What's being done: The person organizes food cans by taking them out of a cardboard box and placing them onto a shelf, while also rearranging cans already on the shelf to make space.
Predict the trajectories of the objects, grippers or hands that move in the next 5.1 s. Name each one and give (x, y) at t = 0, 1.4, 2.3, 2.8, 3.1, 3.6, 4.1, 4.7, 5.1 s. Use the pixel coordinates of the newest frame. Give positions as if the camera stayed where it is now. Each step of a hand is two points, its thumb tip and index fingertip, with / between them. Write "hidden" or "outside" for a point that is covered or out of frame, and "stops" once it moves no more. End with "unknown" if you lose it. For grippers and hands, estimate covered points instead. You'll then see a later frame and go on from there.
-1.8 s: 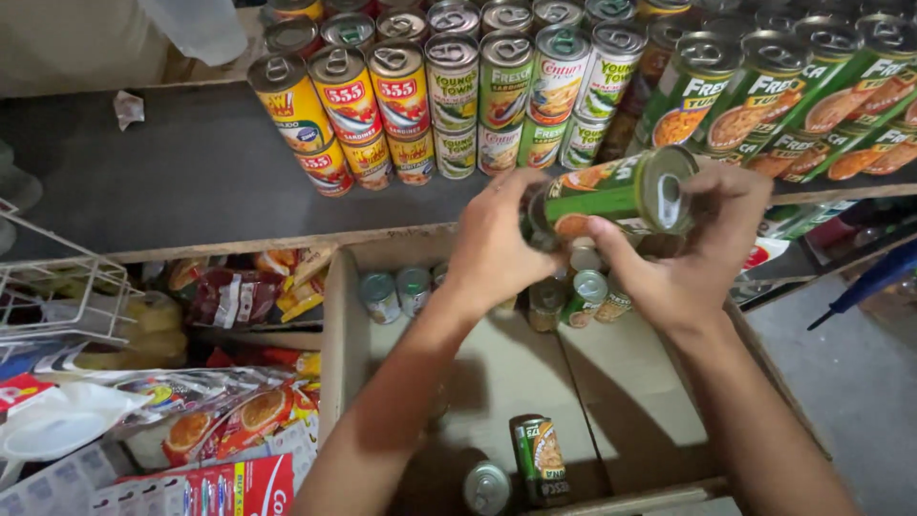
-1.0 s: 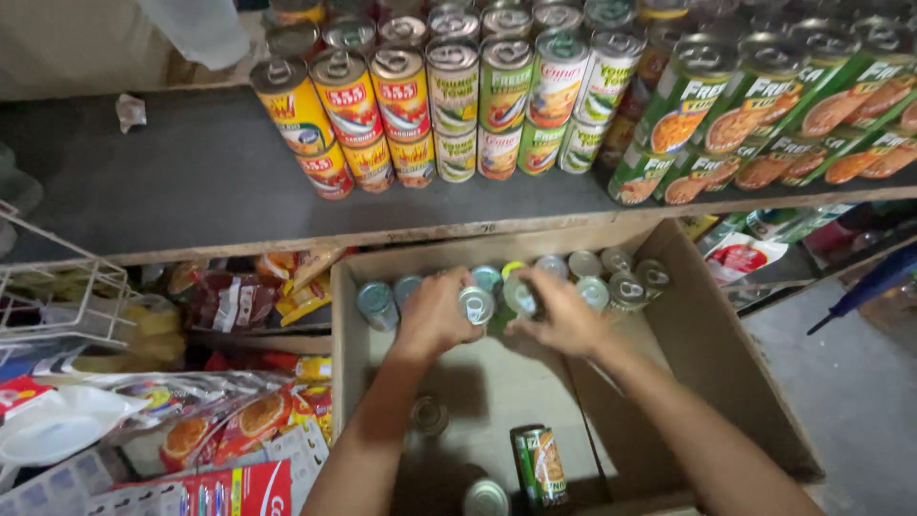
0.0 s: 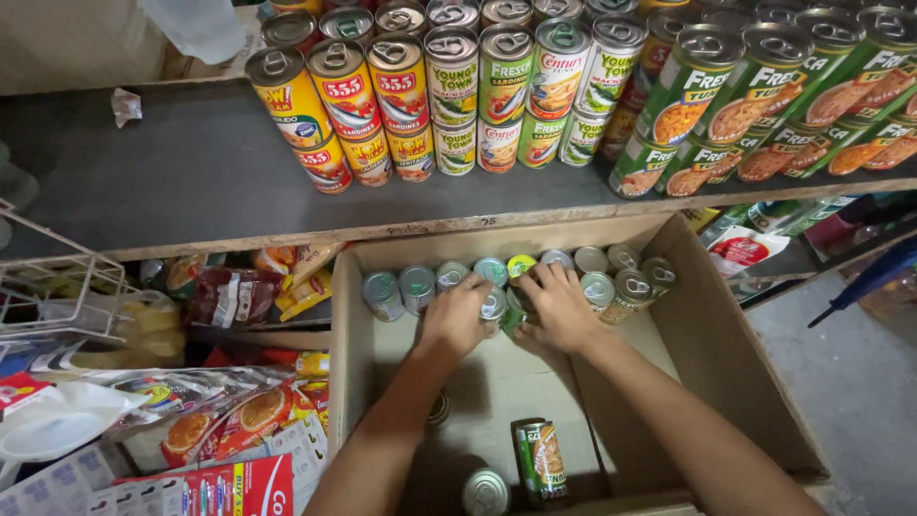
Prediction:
green Fresca tuna can: (640, 166) (640, 166) (640, 166) (640, 166) (640, 166) (647, 147) (602, 180) (427, 297) (406, 318)
green Fresca tuna can: (688, 85) (688, 85) (688, 85) (688, 85) (688, 85) (689, 90) (673, 141) (491, 267) (455, 306)
left hand: (493, 331)/(489, 284) (490, 320)/(489, 288) (510, 327)/(499, 283) (613, 224)/(609, 178) (652, 171)/(621, 98) (665, 166)/(639, 108) (633, 200)/(610, 141) (438, 333)/(421, 275) (405, 328)/(400, 296)
right hand: (520, 333)/(516, 280) (526, 330)/(521, 293) (530, 300)/(535, 266) (626, 191)/(681, 136) (670, 137)/(767, 52) (675, 116)/(735, 55) (638, 160)/(744, 117) (477, 283)/(513, 219) (449, 326)/(465, 272)

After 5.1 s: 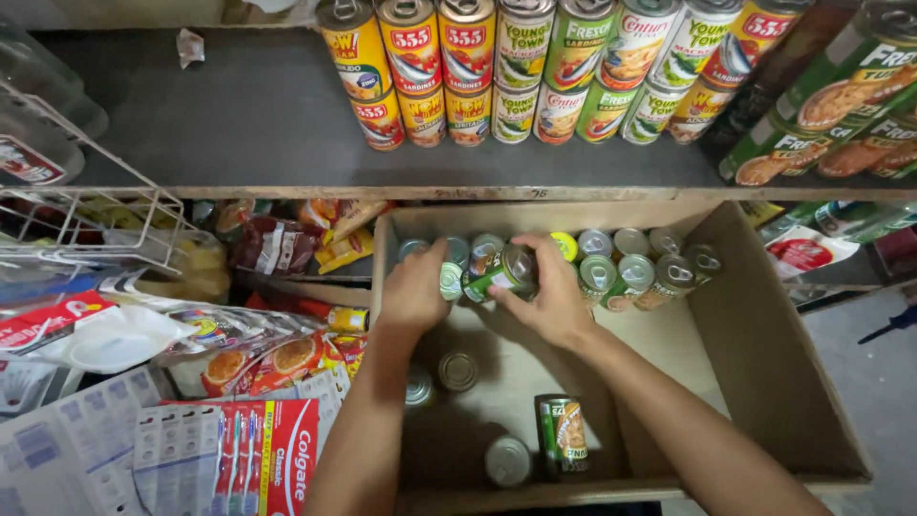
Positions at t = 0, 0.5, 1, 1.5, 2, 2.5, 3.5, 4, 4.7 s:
green Fresca tuna can: (500, 272) (495, 283) (486, 290) (488, 279) stops
green Fresca tuna can: (764, 155) (764, 155) (764, 155) (764, 155) (764, 155) (764, 155) (776, 144) (731, 161) (454, 238)
green Fresca tuna can: (838, 79) (838, 79) (838, 79) (838, 79) (838, 79) (838, 79) (843, 93) (872, 134) (571, 222)
left hand: (447, 290)/(445, 257) (435, 283)/(442, 264) (439, 291)/(454, 258) (463, 290)/(461, 254) (600, 241)/(597, 212) (762, 159)/(773, 84) (781, 146)/(785, 104) (743, 195)/(738, 124) (468, 258)/(449, 202)
right hand: (493, 290)/(516, 239) (497, 302)/(498, 257) (485, 320)/(469, 283) (500, 301)/(499, 267) (607, 219)/(628, 173) (808, 141)/outside (812, 116)/outside (855, 151)/outside (556, 248)/(610, 182)

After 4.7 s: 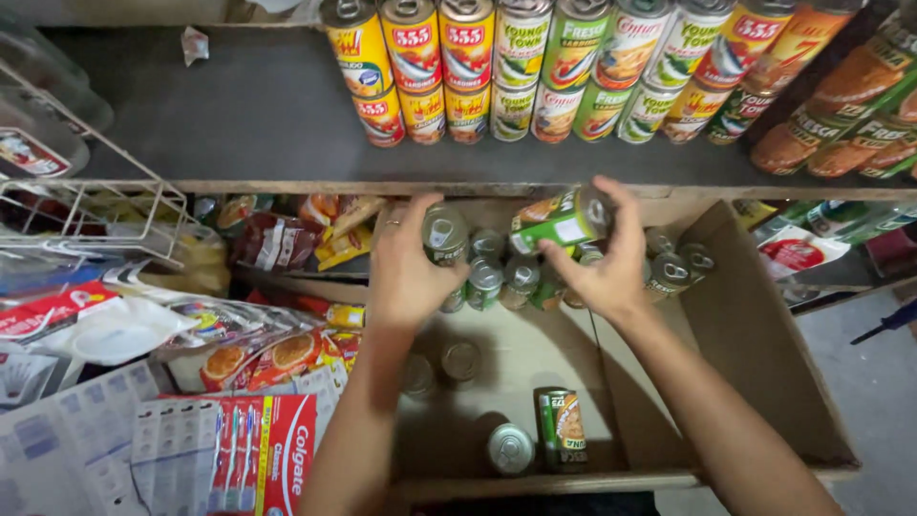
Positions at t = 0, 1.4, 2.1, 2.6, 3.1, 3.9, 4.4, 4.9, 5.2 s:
green Fresca tuna can: (444, 235) (406, 291) stops
green Fresca tuna can: (560, 221) (484, 301) (447, 315) hidden hidden (408, 334) stops
can with plain gold lid: (460, 361) (460, 361) (460, 361) (460, 361) (453, 367) (439, 317) (442, 310) stops
can with silver lid: (415, 376) (415, 376) (415, 376) hidden hidden (400, 391) hidden hidden hidden
can with silver pull-tab lid: (509, 447) (509, 447) (509, 447) (509, 447) (509, 447) (509, 447) (509, 447) (512, 402) (525, 327)
left hand: (458, 255)/(439, 200) (412, 290)/(415, 267) (417, 298)/(418, 274) (429, 311)/(421, 309) (428, 310)/(429, 309) (440, 372)/(434, 372) (487, 373)/(484, 366) (488, 318)/(490, 309) (486, 342)/(498, 326)
right hand: (544, 245)/(596, 181) (474, 330)/(477, 272) (446, 344)/(448, 314) (435, 385)/(421, 328) (464, 397)/(440, 329) (449, 338)/(456, 307) (543, 459)/(486, 414) (540, 417)/(496, 397) (553, 348)/(523, 320)

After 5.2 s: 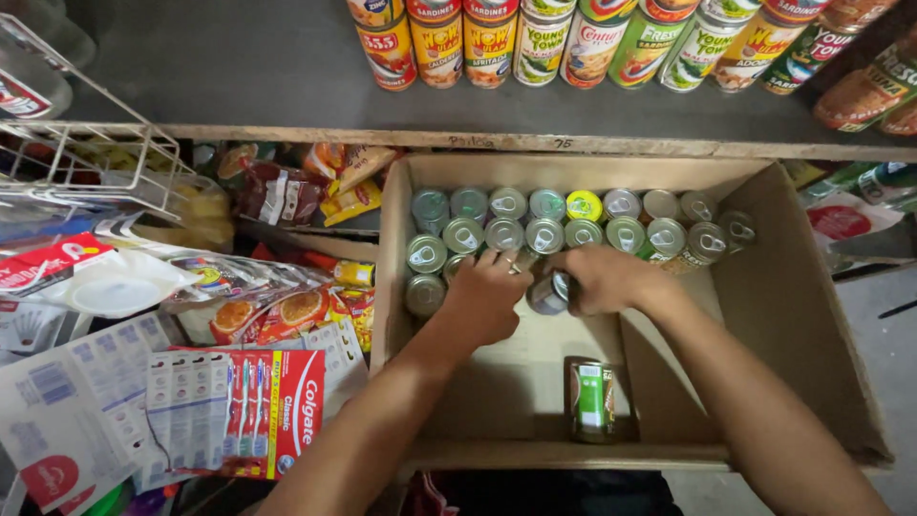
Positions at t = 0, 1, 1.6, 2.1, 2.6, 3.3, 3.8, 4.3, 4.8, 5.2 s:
can with silver pull-tab lid: (550, 291) (554, 274) (554, 274) (557, 275) (554, 275) hidden hidden (561, 271) stops
green Fresca tuna can: (592, 397) (592, 397) (595, 402) (589, 277) (592, 275) (629, 268) stops
green Fresca tuna can: (861, 93) (861, 93) (861, 93) (861, 93) (861, 93) (861, 93) (861, 93) (903, 71) (886, 97) (692, 251)
green Fresca tuna can: hidden hidden hidden hidden outside outside outside outside outside (775, 224)
left hand: (505, 305)/(519, 289) (506, 288)/(509, 272) (568, 283)/(560, 253) (560, 278)/(559, 252) (567, 264)/(563, 242) (713, 237)/(701, 214) (860, 170)/(906, 90) outside outside/(904, 29) (716, 272)/(715, 223)
right hand: (577, 313)/(546, 283) (564, 375)/(572, 318) (566, 403)/(576, 385) (593, 286)/(584, 245) (587, 291)/(599, 236) (700, 206)/(712, 160) outside outside outside (786, 236)/(801, 165)

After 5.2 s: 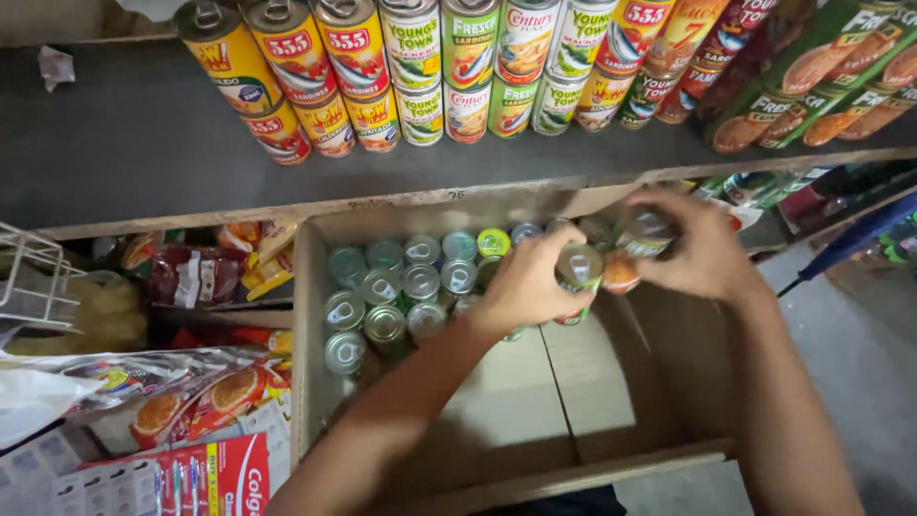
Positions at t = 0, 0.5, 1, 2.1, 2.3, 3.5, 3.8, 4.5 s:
green Fresca tuna can: (577, 275) (551, 310) (543, 309) (557, 294) stops
green Fresca tuna can: (638, 244) (585, 303) (575, 301) (586, 296) stops
green Fresca tuna can: (748, 120) (748, 120) (748, 120) (748, 120) (748, 120) (786, 100) (748, 135) (645, 265)
green Fresca tuna can: (828, 50) (828, 50) (828, 50) (828, 50) (828, 50) (892, 99) (835, 209) (684, 263)
left hand: (592, 295)/(584, 251) (544, 335)/(565, 286) (508, 340)/(554, 287) (599, 280)/(595, 249) (673, 202)/(675, 165) (770, 139)/(773, 66) (766, 166)/(740, 102) (656, 290)/(651, 233)
right hand: (642, 255)/(642, 193) (590, 326)/(584, 278) (563, 331)/(562, 263) (637, 277)/(624, 226) (690, 166)/(722, 107) (837, 111)/outside (823, 207)/outside (671, 282)/(685, 234)

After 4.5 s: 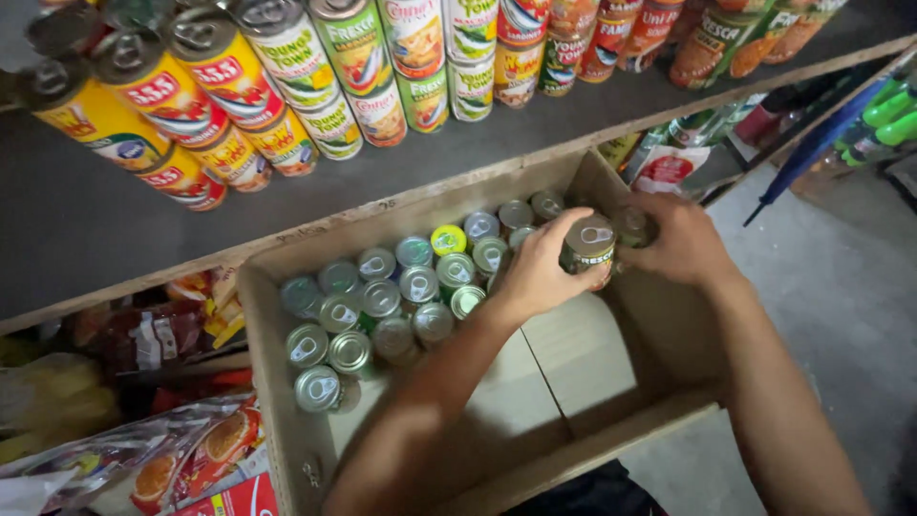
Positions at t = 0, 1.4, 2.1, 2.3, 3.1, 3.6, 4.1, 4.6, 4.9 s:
green Fresca tuna can: (587, 247) (581, 264) stops
green Fresca tuna can: (632, 229) (609, 237) stops
green and red can with gold lid: (705, 52) (705, 52) (705, 52) (705, 52) (723, 31) (722, 28) (649, 66) (577, 232) (572, 276)
green Fresca tuna can: outside outside outside outside outside (811, 67) (743, 154) (654, 222) (623, 251)
left hand: (606, 266)/(590, 208) (585, 284)/(581, 246) (700, 132)/(701, 81) (738, 115)/(730, 30) (708, 90)/(727, 4) (704, 61)/(700, 6) (668, 63)/(609, 49) (601, 232)/(565, 178) (593, 286)/(570, 245)
right hand: (624, 250)/(628, 198) (607, 244)/(600, 208) (720, 84)/(764, 24) (771, 2)/outside (798, 6)/(863, 39) (775, 96)/(845, 117) (742, 163)/(806, 120) (653, 218)/(645, 165) (624, 271)/(606, 223)

